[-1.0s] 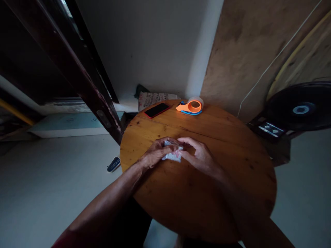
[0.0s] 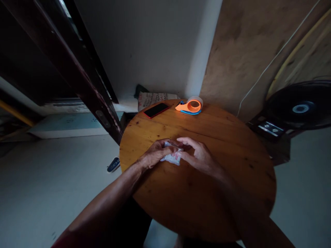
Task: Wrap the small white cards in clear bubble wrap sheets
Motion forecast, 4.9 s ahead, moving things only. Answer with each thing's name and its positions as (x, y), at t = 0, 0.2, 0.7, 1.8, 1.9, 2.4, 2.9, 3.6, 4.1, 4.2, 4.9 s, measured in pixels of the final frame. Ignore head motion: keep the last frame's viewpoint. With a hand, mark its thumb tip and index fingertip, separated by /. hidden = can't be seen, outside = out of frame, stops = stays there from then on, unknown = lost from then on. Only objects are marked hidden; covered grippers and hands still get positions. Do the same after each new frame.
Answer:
right hand: (180, 152)/(176, 142) (180, 152)/(175, 142) (180, 153)/(175, 142) (180, 154)/(174, 147) (180, 154)/(174, 147) (180, 153)/(175, 149) (180, 152)/(175, 150) (181, 151)/(176, 146) (181, 150)/(177, 142) stops

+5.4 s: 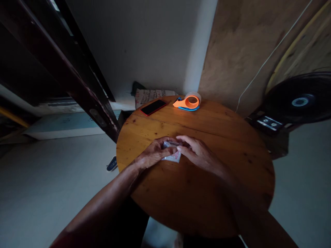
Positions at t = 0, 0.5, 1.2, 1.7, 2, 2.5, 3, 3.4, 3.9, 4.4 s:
right hand: (179, 147)/(174, 140) (179, 147)/(174, 139) (180, 148)/(173, 141) (180, 148)/(174, 140) (180, 148)/(174, 140) (180, 149)/(174, 141) (180, 148)/(173, 141) (181, 146)/(176, 141) (182, 142)/(178, 137) (183, 141)/(180, 139)

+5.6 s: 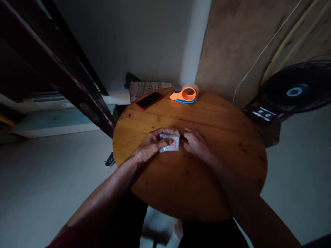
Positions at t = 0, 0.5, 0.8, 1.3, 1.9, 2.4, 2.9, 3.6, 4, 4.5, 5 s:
left hand: (174, 141)/(174, 132) (175, 141)/(175, 134) (176, 143)/(174, 134) (176, 144)/(176, 135) (175, 141)/(175, 136) (174, 139)/(174, 137) (171, 135)/(172, 132) (173, 138)/(173, 136) (173, 138)/(173, 135) (156, 127)/(158, 125) (168, 139)/(165, 132)
right hand: (181, 140)/(179, 140) (179, 139)/(175, 129) (176, 143)/(171, 137) (175, 146)/(173, 141) (178, 140)/(174, 142) (177, 140)/(172, 142) (174, 144)/(171, 144) (178, 137)/(175, 137) (176, 137)/(175, 141) (186, 130)/(185, 132) (177, 132)/(177, 133)

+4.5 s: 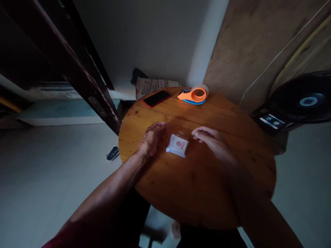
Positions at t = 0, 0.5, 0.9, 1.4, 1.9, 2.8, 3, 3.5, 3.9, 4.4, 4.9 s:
clear bubble wrap sheet: (177, 145) (177, 146) (181, 146) (181, 146) (180, 145) (182, 145) (183, 145) (190, 136) (190, 137) (188, 137) (187, 138)
small white card pack with red print: (178, 144) (179, 144) (182, 145) (180, 143) (180, 144) (183, 143) (183, 143) hidden hidden hidden (186, 140)
left hand: (165, 127)/(166, 125) (177, 141)/(174, 133) (179, 149)/(179, 138) (181, 147)/(180, 139) (182, 145)/(181, 137) (180, 148)/(180, 135) (182, 149)/(181, 136) (183, 143)/(179, 129) (184, 143)/(183, 134) (185, 146)/(184, 139) (168, 136)/(171, 129)
right hand: (196, 133)/(193, 135) (186, 134)/(185, 135) (184, 133)/(183, 136) (184, 141)/(180, 141) (183, 148)/(179, 145) (191, 133)/(183, 132) (191, 132)/(182, 133) (209, 122)/(210, 116) (198, 133)/(198, 135) (194, 139)/(190, 137) (209, 129)/(206, 130)

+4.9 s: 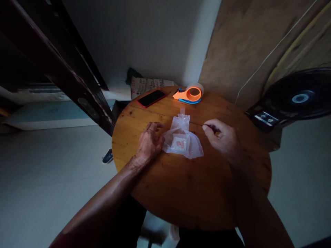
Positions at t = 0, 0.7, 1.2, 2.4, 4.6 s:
left hand: (163, 137)/(165, 129) (168, 134)/(164, 122) (171, 137)/(169, 128) (169, 137)/(167, 124) (167, 146)/(169, 147)
right hand: (204, 128)/(201, 129) (193, 131)/(190, 122) (198, 128)/(201, 119) (191, 137)/(188, 135) (202, 154)/(197, 145)

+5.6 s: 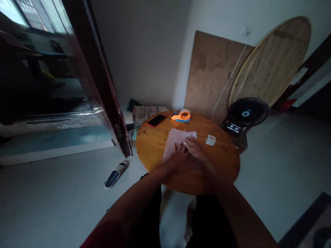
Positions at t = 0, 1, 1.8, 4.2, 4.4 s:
clear bubble wrap sheet: (178, 143) (184, 149) (183, 148) (181, 150) (181, 151)
small white card pack with red print: (210, 140) (210, 140) (210, 140) (185, 144) (184, 147)
left hand: (193, 162)/(192, 149) (181, 164)/(179, 150) (181, 164)/(179, 150) (181, 153)/(179, 141) (174, 150)/(175, 139)
right hand: (185, 146)/(181, 143) (189, 146)/(188, 141) (187, 145)/(188, 139) (184, 152)/(181, 143) (186, 152)/(183, 143)

